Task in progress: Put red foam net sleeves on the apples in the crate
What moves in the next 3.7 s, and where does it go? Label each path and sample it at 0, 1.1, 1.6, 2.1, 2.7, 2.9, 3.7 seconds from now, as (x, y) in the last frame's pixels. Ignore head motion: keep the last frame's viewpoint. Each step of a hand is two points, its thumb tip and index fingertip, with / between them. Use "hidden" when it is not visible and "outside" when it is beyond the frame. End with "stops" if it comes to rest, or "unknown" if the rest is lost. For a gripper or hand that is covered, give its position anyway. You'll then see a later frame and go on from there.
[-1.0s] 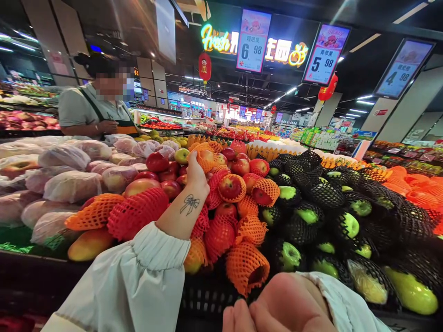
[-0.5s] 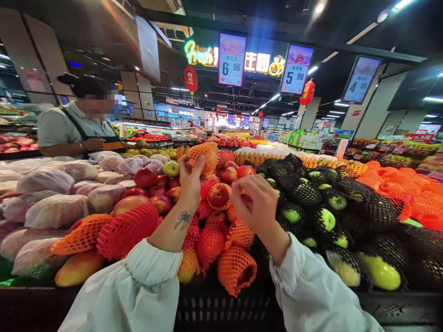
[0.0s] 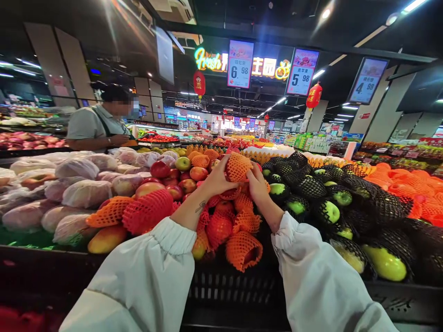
apple in orange foam net: (238, 168) hidden hidden (177, 173) stops
red foam net sleeve: (215, 180) (215, 180) (215, 180) (213, 180) (224, 157) (237, 166) (236, 164)
right hand: (246, 167)/(242, 163) (238, 170)/(240, 178) (236, 172)/(240, 181) (238, 171)/(242, 179) (235, 171)/(238, 169) (231, 172)/(239, 164) (235, 176)/(239, 170)

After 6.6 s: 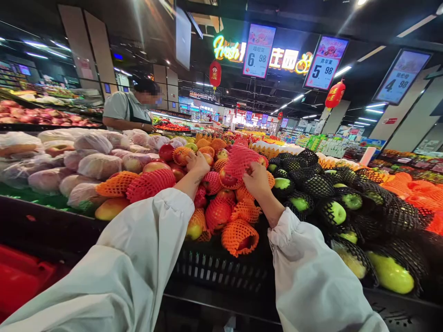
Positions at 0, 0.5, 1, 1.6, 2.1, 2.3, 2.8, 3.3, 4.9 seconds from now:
red foam net sleeve: (242, 161) (258, 155) (252, 160) (248, 163) (234, 151) (228, 149) (234, 159) (224, 145) hidden
red-yellow apple: (206, 160) (205, 149) (237, 150) (237, 160) (231, 155) (227, 153) (234, 162) (218, 146) hidden
left hand: (211, 166)/(200, 153) (209, 153)/(199, 146) (232, 143)/(234, 146) (241, 166)/(242, 155) (221, 143)/(227, 145) unknown
right hand: (243, 174)/(245, 175) (249, 170)/(255, 165) (241, 170)/(246, 159) (234, 171)/(241, 162) (230, 168)/(238, 154) (234, 162)/(239, 155) (222, 176)/(241, 150) (222, 177)/(237, 150) (235, 163)/(261, 139)

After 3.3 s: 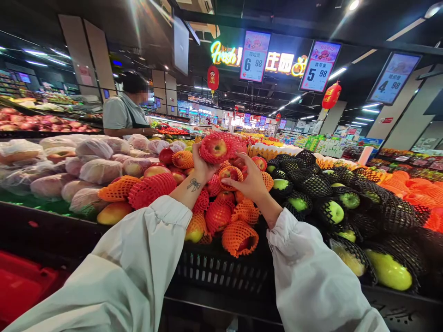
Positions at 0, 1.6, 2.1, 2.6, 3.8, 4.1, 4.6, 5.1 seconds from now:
red foam net sleeve: (223, 148) hidden hidden hidden (202, 161) stops
red-yellow apple: (217, 148) hidden hidden hidden (202, 161) stops
red apple in orange foam net: (230, 177) (230, 177) (230, 177) (229, 177) (199, 157) (192, 152) (188, 166) (190, 169)
red foam net sleeve: hidden hidden hidden (214, 185) (207, 190) (229, 182) (260, 154) (247, 166)
right hand: (221, 180)/(235, 152) (234, 165)/(259, 142) (227, 174)/(247, 148) (230, 192)/(233, 168) (219, 190)/(211, 190) (240, 169)/(240, 168) (260, 165)/(270, 150) (254, 164)/(254, 155)

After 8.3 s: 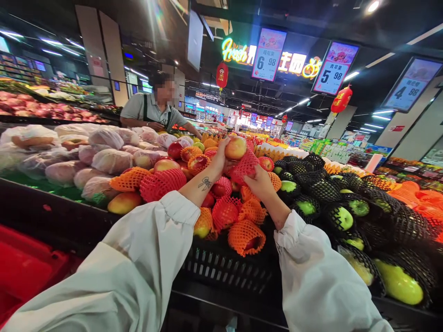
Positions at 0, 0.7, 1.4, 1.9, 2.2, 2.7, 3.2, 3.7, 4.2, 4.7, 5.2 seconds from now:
red foam net sleeve: (245, 167) (251, 168) (240, 158) (244, 167) (243, 167) (244, 166) (247, 166) (250, 163) (247, 157) (241, 153) (270, 157)
red-yellow apple: (235, 148) (245, 163) (241, 157) (246, 167) (246, 167) (246, 167) (249, 167) (252, 164) (248, 158) (241, 153) (271, 156)
left hand: (228, 138)/(239, 149) (253, 164)/(253, 164) (237, 142)/(239, 153) (249, 154)/(250, 159) (248, 152)/(248, 158) (246, 148)/(239, 146) (250, 160)/(247, 154) (250, 156)/(241, 154) (249, 151)/(252, 158) (248, 151)/(238, 143) (245, 173)/(247, 173)
right hand: (243, 176)/(244, 174) (247, 173)/(253, 173) (242, 166)/(247, 155) (238, 177)/(248, 154) (239, 175)/(251, 159) (241, 177)/(252, 165) (243, 177)/(255, 163) (246, 173)/(258, 158) (245, 171)/(255, 152) (240, 170)/(260, 143) (255, 161)/(281, 146)

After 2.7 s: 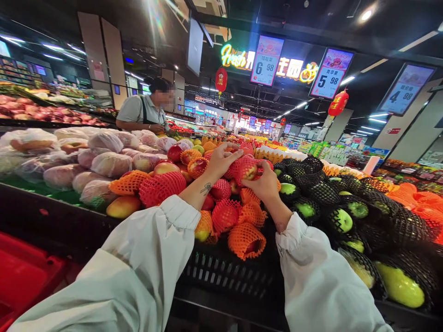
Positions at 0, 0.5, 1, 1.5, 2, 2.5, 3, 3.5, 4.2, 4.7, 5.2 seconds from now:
red foam net sleeve: (244, 169) (247, 169) (250, 166) (246, 161) (240, 156) (269, 160) (273, 163) (273, 164) (274, 164) (271, 163) (267, 161)
red-yellow apple: (246, 170) (249, 170) (252, 167) (248, 162) (240, 156) (271, 159) (273, 161) (273, 163) (274, 162) (271, 162) (267, 161)
red-yellow apple: hidden hidden hidden hidden (236, 187) (236, 187) (239, 186) (239, 185) (237, 181) (240, 172) (222, 152)
left hand: (246, 151)/(239, 150) (250, 163)/(246, 157) (249, 160)/(241, 158) (249, 155)/(252, 161) (247, 155)/(237, 147) (244, 176)/(247, 176) (233, 193)/(242, 181) (233, 192)/(241, 179) (233, 190)/(242, 176) (241, 179)/(244, 164) (210, 142)/(218, 147)
right hand: (240, 180)/(252, 168) (243, 180)/(254, 166) (246, 177)/(257, 161) (245, 174)/(255, 155) (240, 173)/(260, 146) (254, 164)/(280, 149) (258, 165)/(285, 157) (260, 164)/(282, 160) (259, 164)/(280, 163) (259, 163)/(277, 163) (252, 165)/(277, 154)

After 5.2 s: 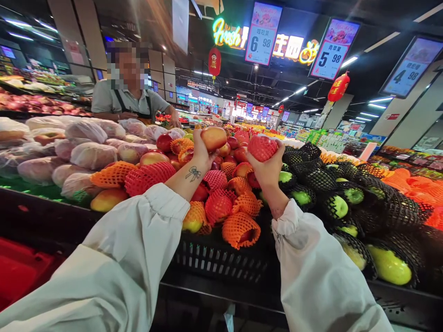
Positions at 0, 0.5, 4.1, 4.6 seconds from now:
red foam net sleeve: (262, 148) (233, 165) stops
red-yellow apple: (262, 148) (234, 165) stops
red-yellow apple: (214, 138) (213, 139) (267, 147) (271, 147)
right hand: (247, 153)/(274, 140) (238, 172)/(240, 154) (243, 155)/(264, 143) (248, 152)/(271, 141)

